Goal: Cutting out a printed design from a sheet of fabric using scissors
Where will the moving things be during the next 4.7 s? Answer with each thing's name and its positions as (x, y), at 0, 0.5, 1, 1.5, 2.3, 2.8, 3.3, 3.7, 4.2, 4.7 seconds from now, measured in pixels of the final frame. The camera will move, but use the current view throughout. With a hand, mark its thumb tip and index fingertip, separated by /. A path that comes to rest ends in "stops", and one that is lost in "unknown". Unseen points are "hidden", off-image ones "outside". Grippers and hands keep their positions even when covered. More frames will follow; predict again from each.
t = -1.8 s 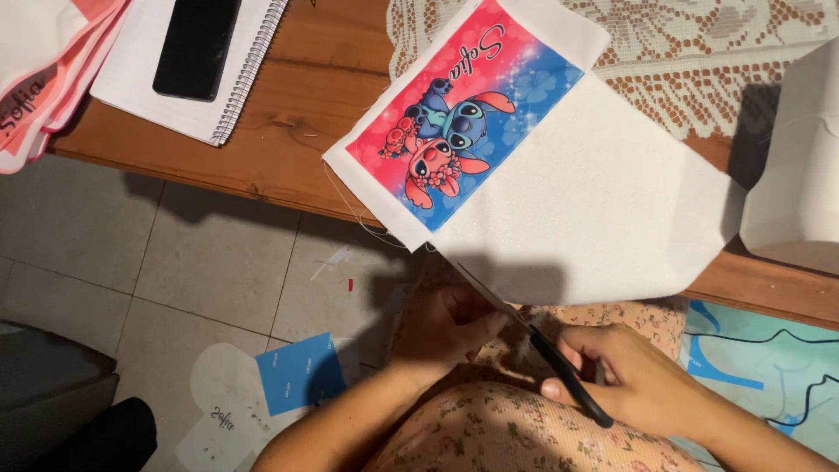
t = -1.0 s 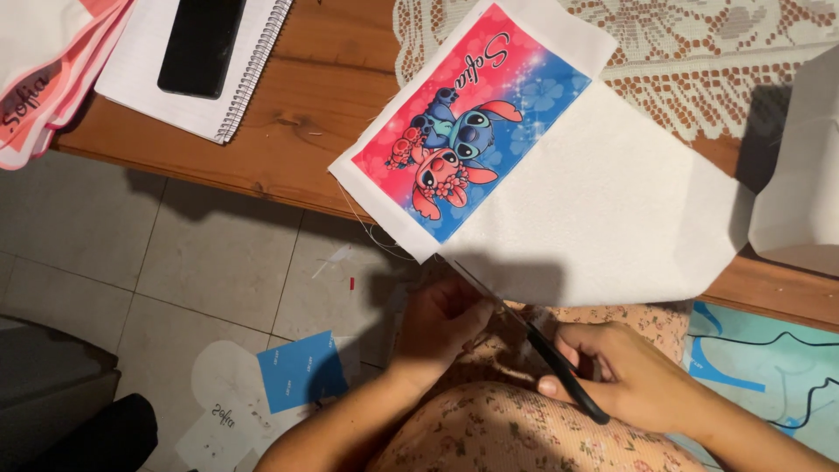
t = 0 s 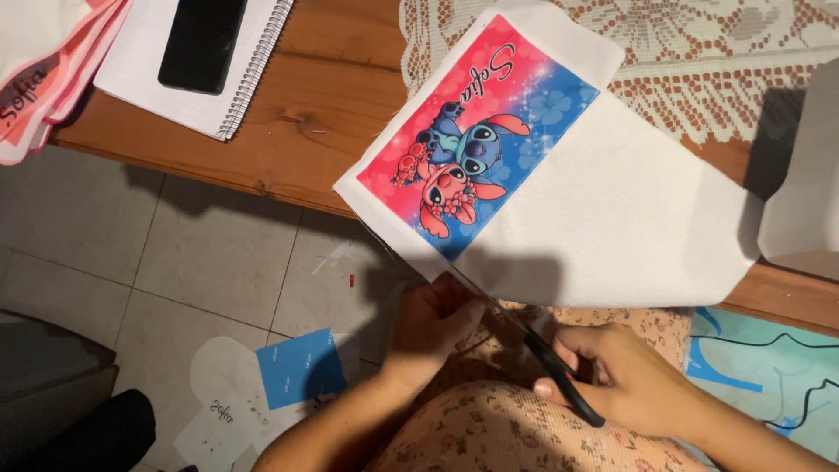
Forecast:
black-handled scissors: (532, 341) (529, 337) (526, 334) (521, 331) (517, 333) (511, 331) (508, 328) (510, 331) (504, 331) (498, 331)
white fabric with Stitch print: (541, 176) (545, 178) (546, 179) (548, 183) (555, 189) (559, 192) (561, 195) (561, 197) stops
left hand: (481, 304)/(474, 315) (488, 311)/(490, 311) (468, 295)/(463, 305) (468, 300)/(449, 315) (454, 295)/(461, 305) (462, 298)/(457, 306) (469, 307)/(456, 317) (438, 281)/(436, 254) (442, 290)/(440, 264) (447, 295)/(447, 270)
right hand: (535, 385)/(588, 377) (533, 381)/(584, 369) (532, 378)/(587, 372) (526, 369)/(578, 366) (522, 374)/(574, 367) (514, 375)/(556, 366) (509, 374)/(529, 364) (513, 373)/(564, 363) (505, 369)/(482, 331) (497, 373)/(522, 360)

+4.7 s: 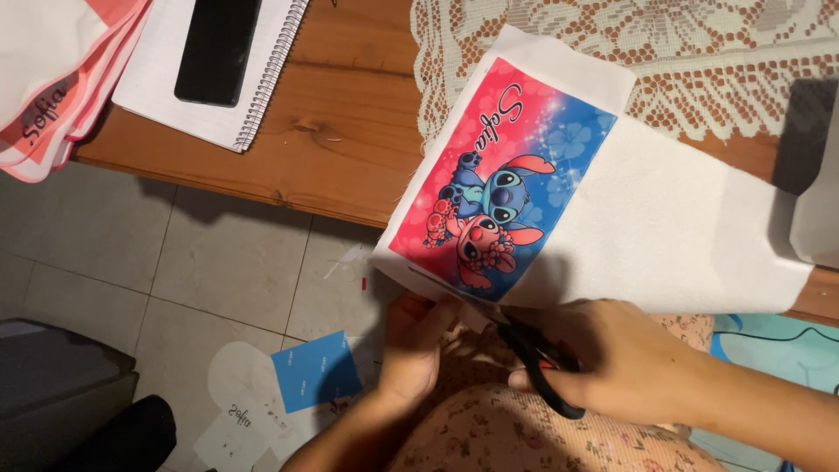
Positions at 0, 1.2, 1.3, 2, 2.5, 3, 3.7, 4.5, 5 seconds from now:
black-handled scissors: (513, 337) (505, 334) (500, 330) stops
white fabric with Stitch print: (577, 203) (584, 208) (585, 208) (589, 211) stops
left hand: (459, 300)/(459, 276) (432, 292)/(437, 280) (431, 293)/(437, 287) (436, 299)/(434, 278) (443, 302)/(441, 276) (418, 295)/(411, 292) (428, 294)/(422, 298) (422, 291)/(424, 291) (443, 296)/(442, 290)
right hand: (513, 380)/(538, 365) (512, 376)/(476, 321) (502, 377)/(512, 354) (500, 376)/(496, 350) (495, 367)/(490, 356) (500, 377)/(498, 343) (491, 377)/(521, 359) (495, 373)/(518, 360) (492, 380)/(471, 327)

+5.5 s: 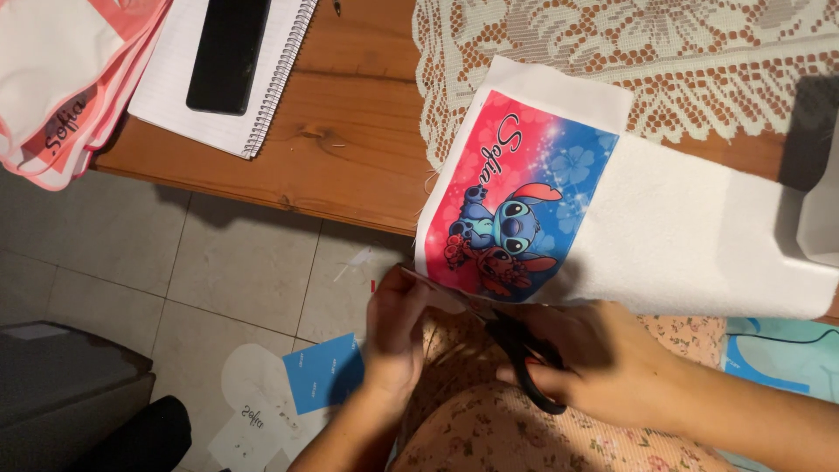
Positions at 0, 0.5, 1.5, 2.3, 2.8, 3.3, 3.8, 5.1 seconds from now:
black-handled scissors: (501, 332) (500, 332) (499, 323) (493, 317) (554, 269) (504, 69) (636, 299) (559, 321)
white fabric with Stitch print: (595, 216) (595, 217) (595, 217) (596, 215) (604, 206) (577, 111) (562, 108) (556, 126)
left hand: (432, 284)/(439, 292) (446, 306)/(444, 295) (442, 293)/(444, 289) (457, 313)/(455, 301) (476, 276)/(473, 233) (453, 276)/(463, 225) (497, 268)/(500, 294) (498, 281)/(489, 294)
right hand: (502, 374)/(490, 320) (505, 378)/(492, 321) (502, 362)/(509, 345) (516, 343)/(551, 348) (551, 309)/(578, 288) (533, 117)/(555, 53) (619, 350)/(649, 339) (564, 369)/(608, 355)

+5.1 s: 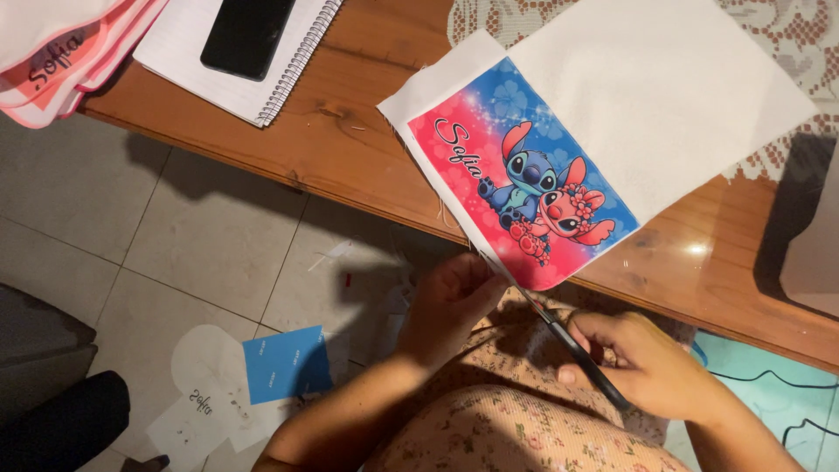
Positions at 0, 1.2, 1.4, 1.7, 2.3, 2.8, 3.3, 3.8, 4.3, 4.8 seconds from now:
black-handled scissors: (556, 328) (561, 346) (560, 346) (558, 345) (554, 342) (552, 344) (549, 343) (541, 337) (537, 331) (534, 327)
white fabric with Stitch print: (583, 138) (607, 154) (607, 154) (613, 159) (602, 162) (597, 167) stops
left hand: (505, 281)/(494, 293) (525, 311)/(529, 303) (526, 312)/(534, 301) (537, 316)/(543, 303) (522, 318)/(525, 311) (492, 297)/(500, 270) (494, 297)/(504, 280) (500, 301)/(510, 284) (505, 305)/(515, 292) (503, 309)/(511, 292)
right hand: (558, 374)/(598, 365) (561, 397)/(615, 394) (560, 392)/(618, 395) (556, 394)/(608, 390) (553, 384)/(603, 382) (545, 387)/(587, 381) (544, 382)/(585, 378) (538, 381)/(580, 367) (536, 376)/(549, 342) (531, 367)/(566, 350)

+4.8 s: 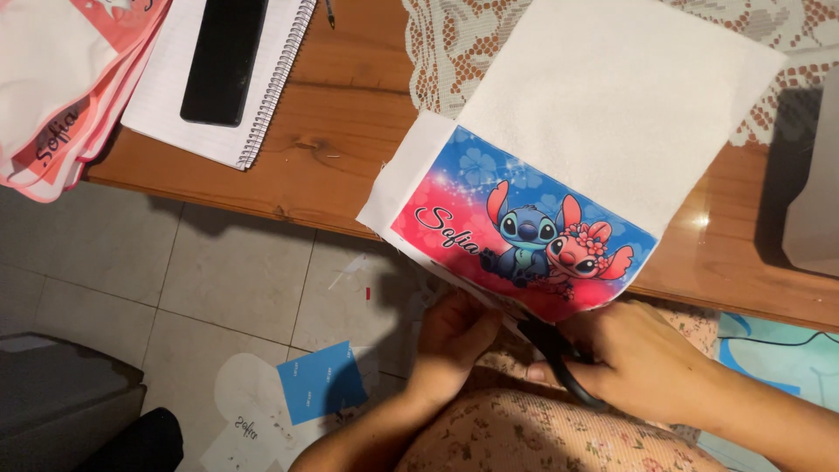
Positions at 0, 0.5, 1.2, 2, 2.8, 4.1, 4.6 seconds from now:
black-handled scissors: (531, 330) (537, 342) (546, 353) (529, 338) (524, 337) (521, 334) (514, 332)
white fabric with Stitch print: (573, 165) (575, 170) (580, 173) (580, 171) (586, 172) stops
left hand: (498, 316)/(504, 296) (457, 297)/(468, 279) (471, 305)/(476, 283) (473, 313)/(478, 306) (483, 315)/(487, 297) (445, 305)/(445, 298) (458, 308)/(464, 296)
right hand: (530, 372)/(567, 350) (535, 387)/(596, 387) (550, 404)/(618, 394) (535, 384)/(577, 360) (531, 386)/(579, 370) (530, 378)/(584, 361) (538, 368)/(582, 358)

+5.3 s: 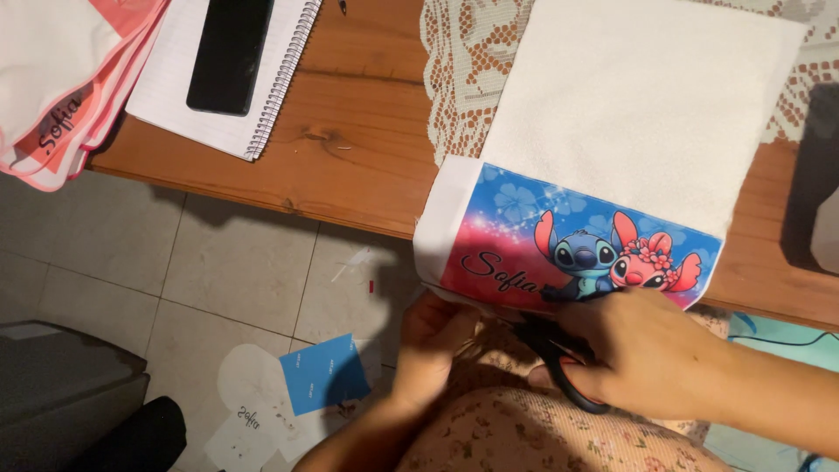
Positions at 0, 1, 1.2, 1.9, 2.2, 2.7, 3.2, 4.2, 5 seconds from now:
black-handled scissors: (527, 332) (534, 346) (536, 346) (530, 345) (531, 345) (529, 343) (578, 364) (664, 375) (582, 353)
white fabric with Stitch print: (616, 168) (616, 174) (618, 175) (620, 175) (622, 175) (621, 177) (619, 171) (588, 139) (589, 142)
left hand: (481, 312)/(480, 299) (468, 308)/(475, 290) (477, 305)/(480, 294) (488, 314)/(493, 312) (487, 309)/(492, 315) (492, 314)/(497, 319) (458, 304)/(454, 294) (513, 295)/(517, 297) (515, 306)/(514, 310)
right hand: (539, 376)/(594, 360) (544, 385)/(588, 375) (545, 387)/(594, 378) (544, 392)/(581, 370) (536, 391)/(576, 372) (533, 386)/(531, 340) (643, 416)/(607, 336) (664, 439)/(679, 399) (574, 394)/(597, 381)

